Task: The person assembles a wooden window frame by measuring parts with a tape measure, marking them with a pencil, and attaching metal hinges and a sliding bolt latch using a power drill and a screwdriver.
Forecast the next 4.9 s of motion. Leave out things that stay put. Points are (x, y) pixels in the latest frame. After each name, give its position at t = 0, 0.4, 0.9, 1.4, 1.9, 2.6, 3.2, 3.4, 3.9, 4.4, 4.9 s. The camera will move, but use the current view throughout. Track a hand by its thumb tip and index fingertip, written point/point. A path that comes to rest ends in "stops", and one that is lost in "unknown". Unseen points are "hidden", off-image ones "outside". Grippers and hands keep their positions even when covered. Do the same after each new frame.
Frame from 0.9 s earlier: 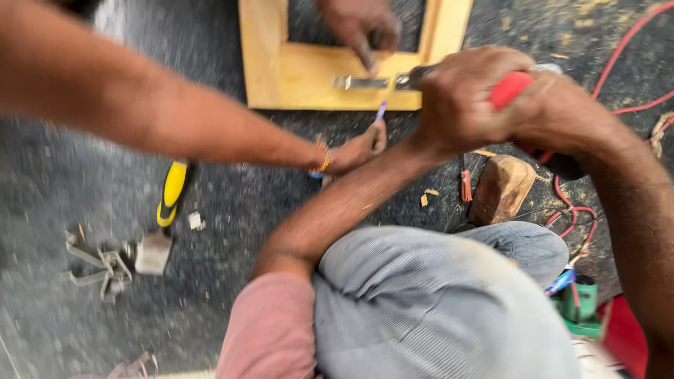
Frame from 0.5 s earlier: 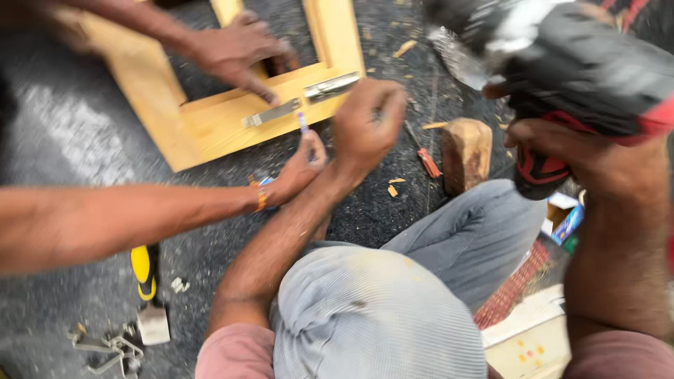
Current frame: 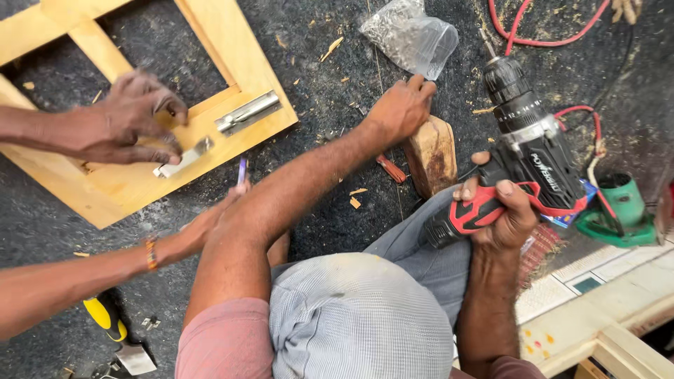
red and black cordless drill: (532, 158) (546, 161) (456, 193) (365, 249) (349, 241) (312, 189) (300, 183) (293, 179) (283, 166) (286, 172) (295, 165)
small metal screw: hidden hidden hidden (250, 196) (258, 174) (258, 123) (261, 122) (208, 147) (200, 153) (205, 155) (213, 149)
left hand: (419, 112)/(417, 106) (420, 110)/(415, 102) (285, 164)/(286, 153) (226, 193)/(238, 185) (240, 173)/(254, 165) (257, 132)/(271, 117) (259, 133)/(272, 118) (244, 150)/(258, 137) (305, 165)/(287, 151) (291, 180)/(282, 151) (290, 170)/(278, 148)
right hand: (507, 188)/(481, 163) (517, 194)/(494, 166) (440, 230)/(424, 195) (353, 284)/(343, 244) (334, 274)/(341, 210) (306, 229)/(301, 160) (293, 223)/(285, 172) (290, 219)/(281, 164) (304, 179)/(300, 149) (312, 178)/(310, 155) (330, 169)/(325, 153)

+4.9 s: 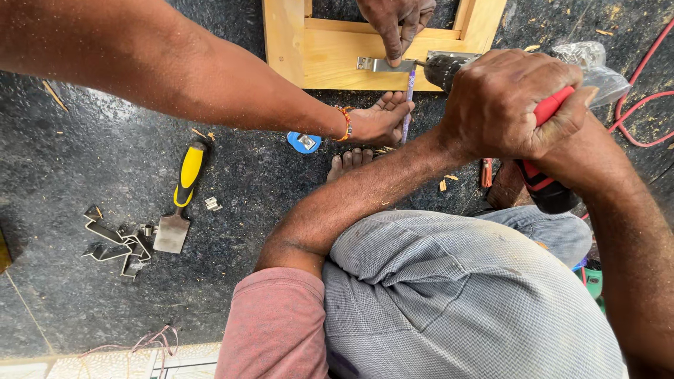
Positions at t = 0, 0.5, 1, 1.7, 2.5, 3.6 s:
red and black cordless drill: (511, 111) (505, 103) (481, 105) (668, 194) outside (659, 188)
left hand: (587, 107)/(569, 83) (571, 85)/(554, 66) outside (530, 104)/(533, 93) (579, 44)/(585, 41) (460, 110)/(454, 107)
right hand: (513, 130)/(510, 113) (506, 119)/(510, 113) (480, 152)/(501, 37) (643, 211)/(630, 179) (672, 222)/(659, 196) (618, 211)/(600, 185)

